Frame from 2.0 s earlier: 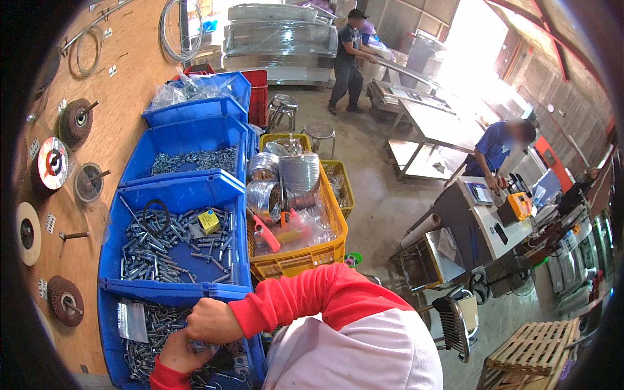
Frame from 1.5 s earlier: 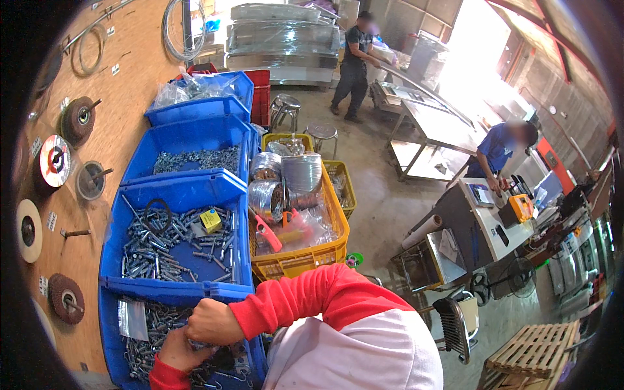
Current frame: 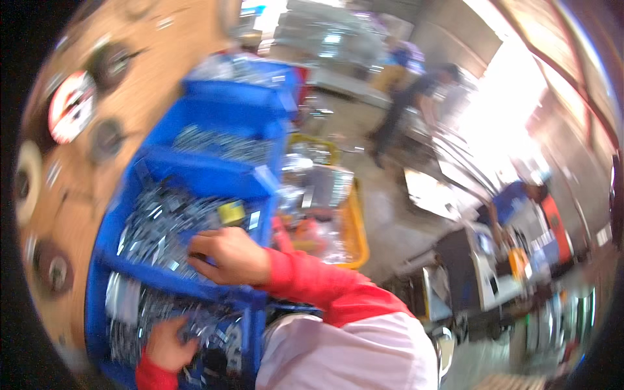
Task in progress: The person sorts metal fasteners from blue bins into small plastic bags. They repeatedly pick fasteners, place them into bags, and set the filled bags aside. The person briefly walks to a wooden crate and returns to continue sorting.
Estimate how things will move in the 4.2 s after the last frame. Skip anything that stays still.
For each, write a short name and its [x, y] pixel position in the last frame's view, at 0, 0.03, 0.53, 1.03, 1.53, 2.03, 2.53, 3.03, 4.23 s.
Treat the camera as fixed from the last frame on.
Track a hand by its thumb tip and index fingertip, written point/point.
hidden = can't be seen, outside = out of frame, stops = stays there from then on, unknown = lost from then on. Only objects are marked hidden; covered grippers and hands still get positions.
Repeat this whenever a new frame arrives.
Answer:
small clear zip bag: [198, 327] [199, 327] [195, 327] [185, 318] [192, 324] [191, 323] [184, 323] [160, 304] [154, 320]
bunch of long steel bolts: hidden hidden hidden [228, 253] [223, 238] [207, 260] [184, 307] [193, 257] hidden
left hand: [197, 340]/[195, 319] [196, 340]/[193, 318] [196, 344]/[186, 320] [195, 332]/[183, 310] [201, 338]/[183, 310] [201, 338]/[185, 310] [196, 333]/[183, 307] [150, 283]/[159, 288] [163, 325]/[159, 311]
right hand: [200, 264]/[204, 257] [201, 256]/[207, 248] [216, 236]/[218, 231] [231, 262]/[236, 247] [221, 235]/[231, 241] [208, 257]/[207, 261] [184, 318]/[179, 311] [193, 255]/[193, 259] [166, 319]/[164, 312]

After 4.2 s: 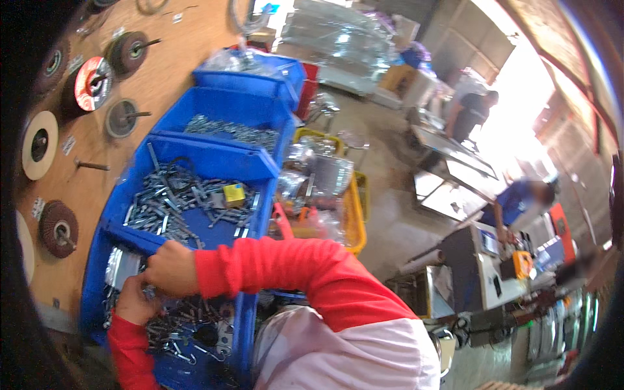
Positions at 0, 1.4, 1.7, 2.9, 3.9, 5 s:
small clear zip bag: [151, 291] hidden hidden [169, 305] [170, 296] hidden
left hand: [160, 296]/[157, 282] [149, 309]/[146, 293] [155, 309]/[149, 288] [162, 313]/[159, 290] [168, 304]/[161, 285] [167, 304]/[159, 281]
right hand: [163, 287]/[161, 281] [246, 145]/[250, 134] [250, 135]/[253, 133] [254, 126]/[251, 130] [237, 160]/[239, 157] [259, 118]/[258, 127]

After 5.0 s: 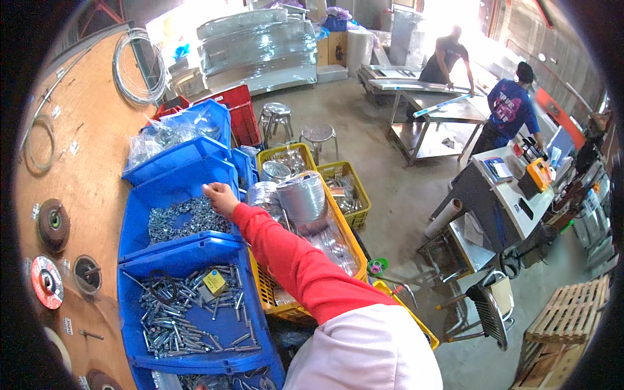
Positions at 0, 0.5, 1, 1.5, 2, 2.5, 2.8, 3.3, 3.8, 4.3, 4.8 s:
small clear zip bag: hidden outside outside outside outside outside outside outside outside [238, 386] [238, 370]
handful of small steel nuts: hidden [229, 277] [251, 384] hidden hidden hidden hidden hidden hidden hidden hidden
left hand: outside/[199, 385] outside outside outside outside outside outside outside outside [209, 384]/[208, 386] [211, 376]/[212, 380]
right hand: [201, 187]/[205, 195] [221, 258]/[210, 265] [243, 350]/[223, 376] outside outside outside/[205, 386] outside/[189, 377] [215, 387]/[193, 366] [226, 369]/[226, 366] [225, 371]/[223, 365] [235, 360]/[236, 356]

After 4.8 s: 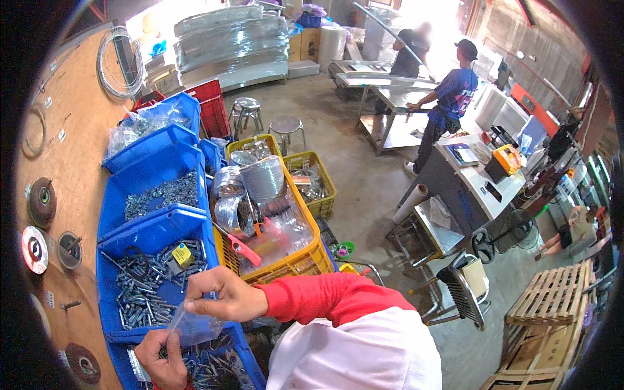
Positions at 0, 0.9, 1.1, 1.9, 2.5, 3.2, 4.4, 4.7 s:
small clear zip bag: [195, 326] [194, 333] [194, 344] hidden hidden hidden hidden hidden
small clear zip bag: hidden hidden hidden hidden hidden [139, 354] [180, 363] [165, 359]
left hand: [171, 334]/[173, 340] [159, 345]/[166, 349] [166, 349]/[170, 353] outside outside [148, 368]/[147, 370] [168, 370]/[171, 369] [180, 368]/[180, 370]
right hand: [189, 309]/[191, 308] [185, 315]/[184, 313] [197, 337]/[194, 330] [123, 171]/[122, 169] outside [189, 383]/[193, 376] [191, 349]/[184, 333] [173, 367]/[188, 366]

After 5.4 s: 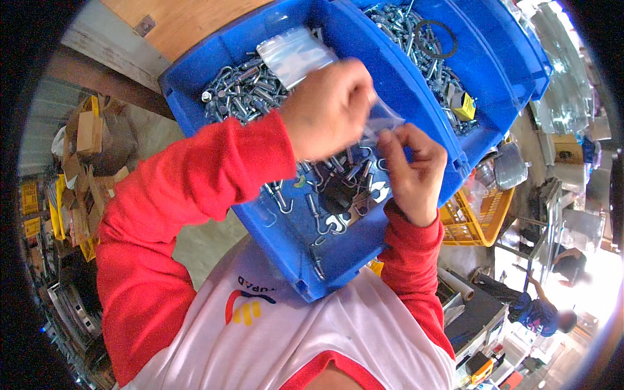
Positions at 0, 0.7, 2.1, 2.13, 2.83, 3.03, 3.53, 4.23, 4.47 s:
small clear zip bag: [381, 120] [363, 68] [355, 80] [355, 79] [368, 109] [365, 118] [367, 129] [355, 142] [368, 151]
bunch of steel hook bolts: hidden hidden [357, 154] [357, 153] [437, 126] [388, 114] [434, 122] hidden hidden
left hand: [369, 97]/[360, 99] [331, 68]/[350, 47] [334, 89]/[337, 68] [335, 90]/[337, 68] [352, 124]/[354, 93] [351, 134]/[362, 108] [350, 141]/[364, 128] [348, 148]/[359, 132] [349, 150]/[363, 142]
right hand: [381, 136]/[381, 144] [354, 127]/[362, 133] [370, 158]/[365, 150] [370, 160]/[365, 150] [427, 126]/[419, 119] [381, 118]/[384, 99] [422, 121]/[415, 112] [403, 168]/[410, 160] [485, 128]/[483, 123]

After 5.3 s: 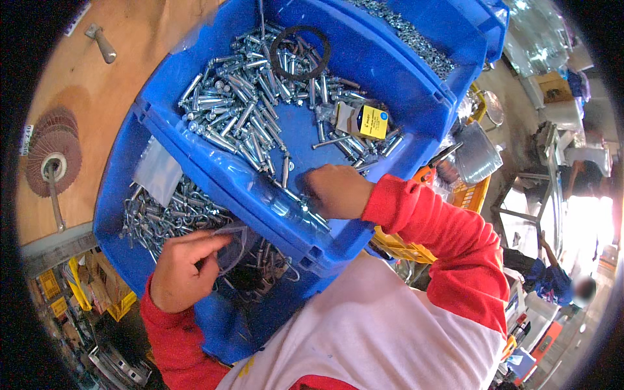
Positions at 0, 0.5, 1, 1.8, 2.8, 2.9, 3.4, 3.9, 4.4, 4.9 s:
small clear zip bag: [232, 248] [239, 241] [256, 239] [220, 236] [219, 236] [219, 237] [217, 235] [231, 232] [250, 227] [241, 232]
bunch of long steel bolts: hidden [300, 194] [313, 201] hidden hidden hidden hidden hidden hidden hidden
handful of small steel nuts: hidden hidden hidden hidden [436, 70] [436, 71] [437, 75] [476, 105] [243, 250] hidden
left hand: [211, 255]/[225, 239] [218, 248]/[230, 235] [247, 253]/[247, 226] [216, 254]/[214, 222] [213, 249]/[213, 220] [212, 248]/[211, 221] [208, 247]/[208, 220] [225, 251]/[221, 216] [249, 246]/[246, 208] [234, 240]/[231, 216]
right hand: [320, 204]/[320, 191] [310, 209]/[311, 196] [304, 220]/[298, 198] [440, 94]/[435, 78] [455, 59]/[436, 53] [457, 59]/[437, 52] [437, 57]/[431, 66] [509, 96]/[474, 67] [274, 217]/[240, 234] [263, 234]/[248, 216]

